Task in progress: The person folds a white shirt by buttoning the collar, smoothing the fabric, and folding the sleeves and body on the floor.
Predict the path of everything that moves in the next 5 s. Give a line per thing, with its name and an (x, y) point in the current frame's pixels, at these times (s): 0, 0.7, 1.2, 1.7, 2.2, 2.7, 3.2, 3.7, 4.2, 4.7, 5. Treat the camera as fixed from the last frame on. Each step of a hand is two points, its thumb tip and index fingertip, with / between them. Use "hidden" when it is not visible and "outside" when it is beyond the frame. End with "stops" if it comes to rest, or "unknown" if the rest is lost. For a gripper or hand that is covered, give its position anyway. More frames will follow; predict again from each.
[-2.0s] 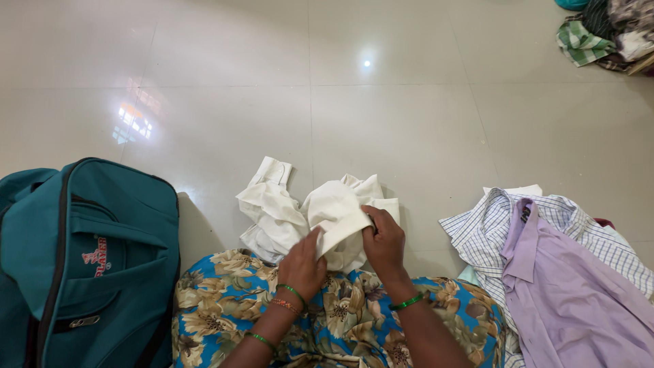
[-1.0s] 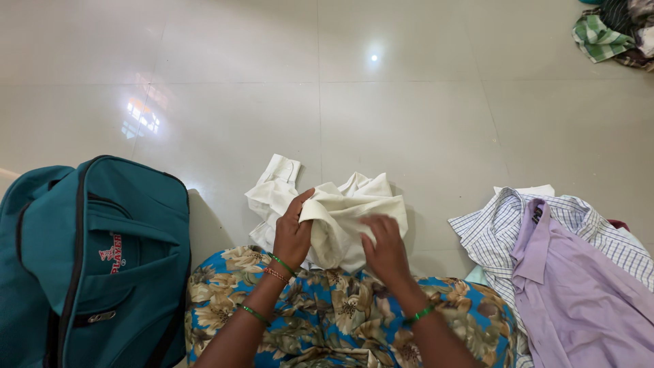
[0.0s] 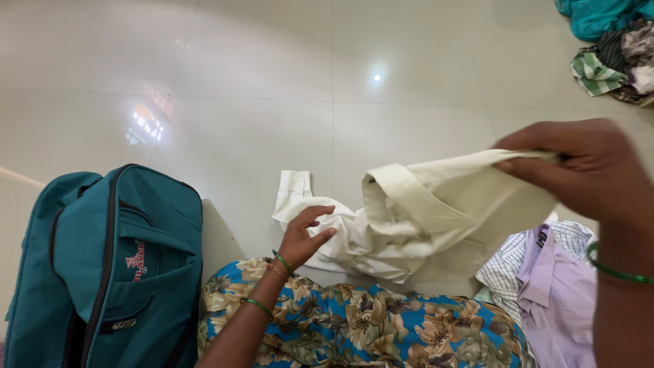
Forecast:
white long-sleeved shirt: (414, 220) (473, 206) (488, 217) (510, 217) (512, 233) (523, 230) (464, 175) (462, 198) (455, 222) (433, 234) (433, 234)
left hand: (334, 230)/(333, 205) (377, 234)/(368, 191) (383, 256)/(382, 222) (377, 229)/(383, 198) (397, 246)/(395, 228) (378, 206)/(380, 210) (362, 3)/(358, 8) (334, 115)/(338, 100) (308, 134)/(304, 131) (331, 177)/(327, 180) (331, 196)/(330, 188)
right hand: (508, 158)/(503, 145) (618, 71)/(603, 63) (651, 89)/(636, 78) outside/(647, 85) outside outside outside outside (644, 145)/(635, 148) (585, 168)/(580, 169) (594, 174)/(592, 174)

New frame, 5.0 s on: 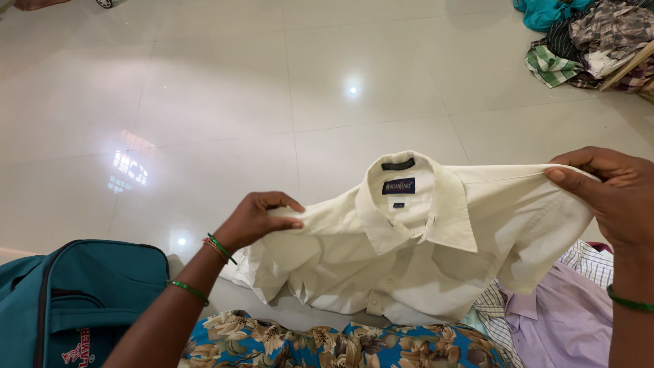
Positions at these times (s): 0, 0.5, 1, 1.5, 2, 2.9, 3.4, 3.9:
white long-sleeved shirt: (404, 250) (409, 258) (421, 263) (423, 259) (420, 254) (411, 146) (392, 164) (397, 186)
left hand: (299, 223)/(298, 214) (300, 230)/(296, 226) (307, 252)/(307, 248) (311, 252)/(312, 249) (358, 280)/(346, 264) (287, 48)/(288, 28) unknown
right hand: (553, 172)/(552, 171) (559, 180)/(558, 177) (538, 172)/(538, 165) (527, 184)/(526, 176) (516, 169)/(519, 163) (612, 111)/(615, 107) (609, 114)/(609, 113) (589, 117)/(583, 122)

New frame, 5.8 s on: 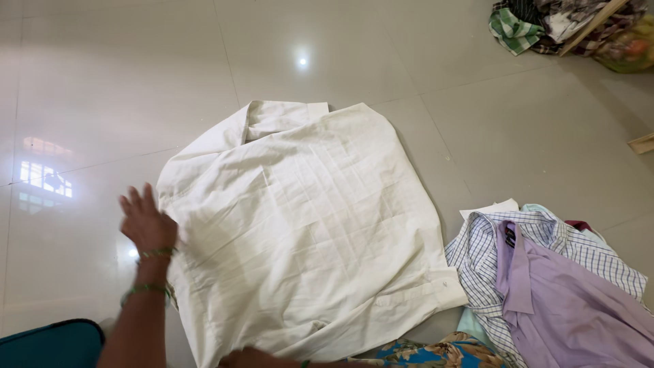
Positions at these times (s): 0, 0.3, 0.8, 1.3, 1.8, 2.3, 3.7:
white long-sleeved shirt: (301, 230) (301, 230) (292, 228) (283, 224) stops
left hand: (164, 215)/(150, 187) (248, 271)/(231, 245) (247, 290)/(233, 265) (247, 287)/(234, 262) stops
right hand: outside/(246, 365) (352, 231)/(350, 216) (407, 194)/(418, 193) (356, 205)/(357, 185) (415, 183)/(420, 171) (351, 198)/(342, 187) (402, 186)/(406, 188)

